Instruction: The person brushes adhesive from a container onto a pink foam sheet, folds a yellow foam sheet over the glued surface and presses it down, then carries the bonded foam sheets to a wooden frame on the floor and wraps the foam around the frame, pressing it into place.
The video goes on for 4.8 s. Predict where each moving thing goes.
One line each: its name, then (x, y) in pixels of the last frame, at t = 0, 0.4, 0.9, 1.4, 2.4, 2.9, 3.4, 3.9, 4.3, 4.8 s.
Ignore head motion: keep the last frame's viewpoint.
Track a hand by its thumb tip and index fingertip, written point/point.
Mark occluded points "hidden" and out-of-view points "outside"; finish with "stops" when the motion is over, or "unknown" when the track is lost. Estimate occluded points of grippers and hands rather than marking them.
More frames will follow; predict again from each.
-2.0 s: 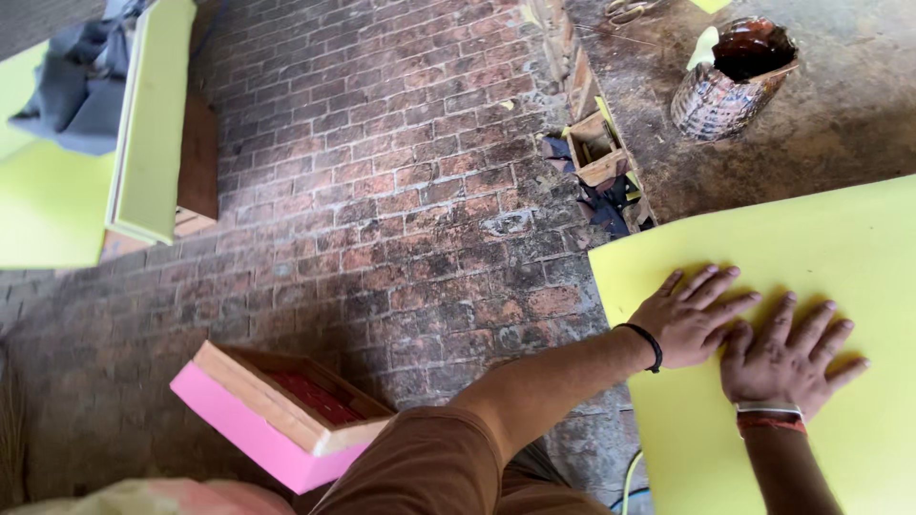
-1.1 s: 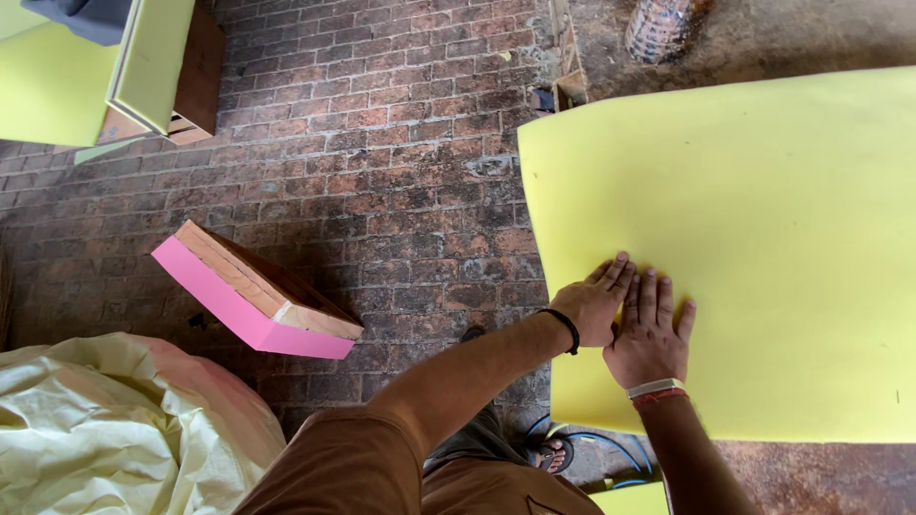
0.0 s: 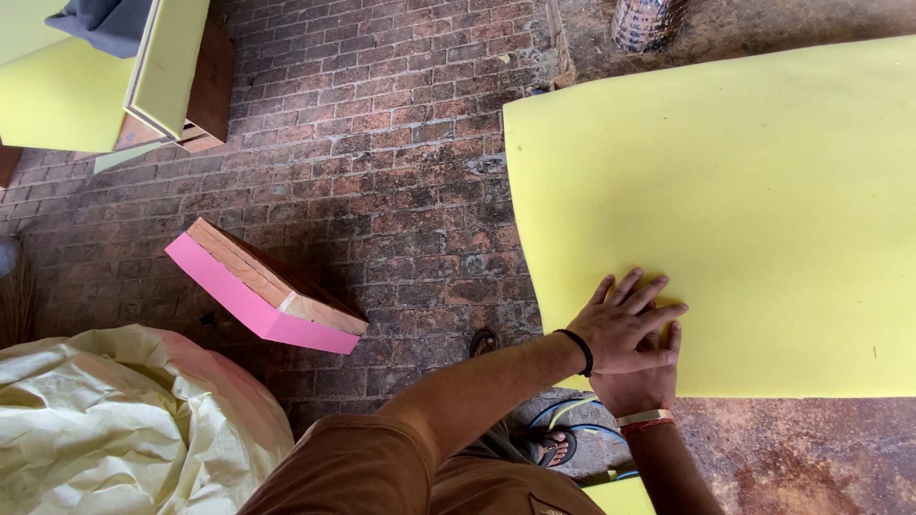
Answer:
left hand: (673, 361)/(681, 308) (674, 359)/(681, 308) (672, 293)/(671, 239) (666, 280)/(666, 227) (668, 151)/(648, 104) (676, 111)/(650, 67) (654, 137)/(635, 91) (743, 222)/(734, 162) (760, 222)/(758, 164) (750, 220)/(749, 168)
right hand: (589, 350)/(605, 304) (588, 349)/(603, 300) (585, 316)/(612, 259) (581, 313)/(617, 255) (581, 258)/(622, 202) (591, 269)/(635, 217) (736, 217)/(811, 195) (761, 160)/(829, 127) outside outside

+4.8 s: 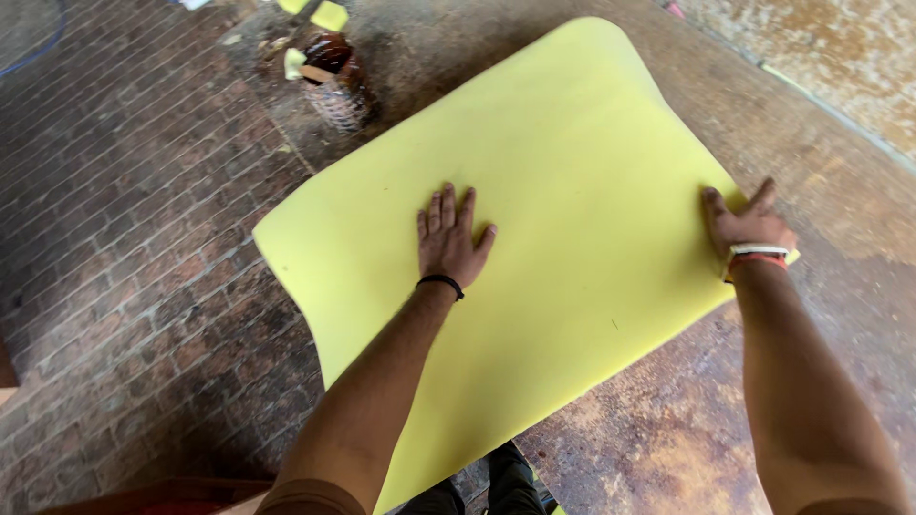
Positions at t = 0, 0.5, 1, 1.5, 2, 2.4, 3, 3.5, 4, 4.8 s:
yellow foam sheet bonded to pink-padded wooden frame: (512, 246) (512, 246) (512, 246) (512, 246) (512, 246) (512, 246) (437, 285) (351, 311) (319, 397) (240, 424)
left hand: (491, 228)/(467, 187) (459, 269)/(441, 225) (391, 308)/(374, 264) (401, 305)/(374, 263) (393, 285)/(367, 247) (374, 288)/(349, 258) (524, 371)/(478, 298) (316, 328)/(297, 323) (318, 451)/(316, 445) (284, 484)/(261, 491)
right hand: (707, 192)/(784, 179) (691, 248)/(772, 241) (618, 326)/(700, 307) (636, 284)/(669, 284) (596, 259)/(606, 267) (593, 262)/(597, 272) (589, 254)/(578, 261) (381, 309)/(383, 313) (335, 371)/(355, 377) (271, 414)/(281, 425)

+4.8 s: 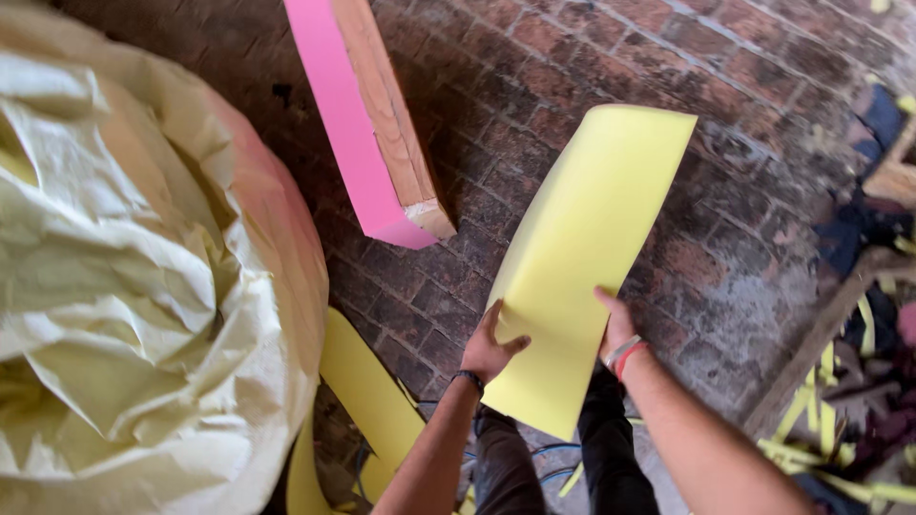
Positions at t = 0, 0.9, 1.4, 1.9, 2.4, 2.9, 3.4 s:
yellow foam sheet bonded to pink-padded wooden frame: (580, 257) (541, 240) (556, 234) (506, 193) (503, 193) (504, 197) (516, 217)
left hand: (530, 342)/(496, 296) (440, 275)/(424, 232) (482, 268)/(480, 273) (448, 227)/(450, 243) (455, 229)/(450, 211) (473, 220)/(448, 206) (470, 261)/(473, 230)
right hand: (595, 282)/(572, 285) (583, 292)/(624, 261) (580, 274)/(578, 266) (542, 247)/(545, 238) (545, 261)/(543, 258) (541, 266)/(564, 244) (578, 275)/(609, 258)

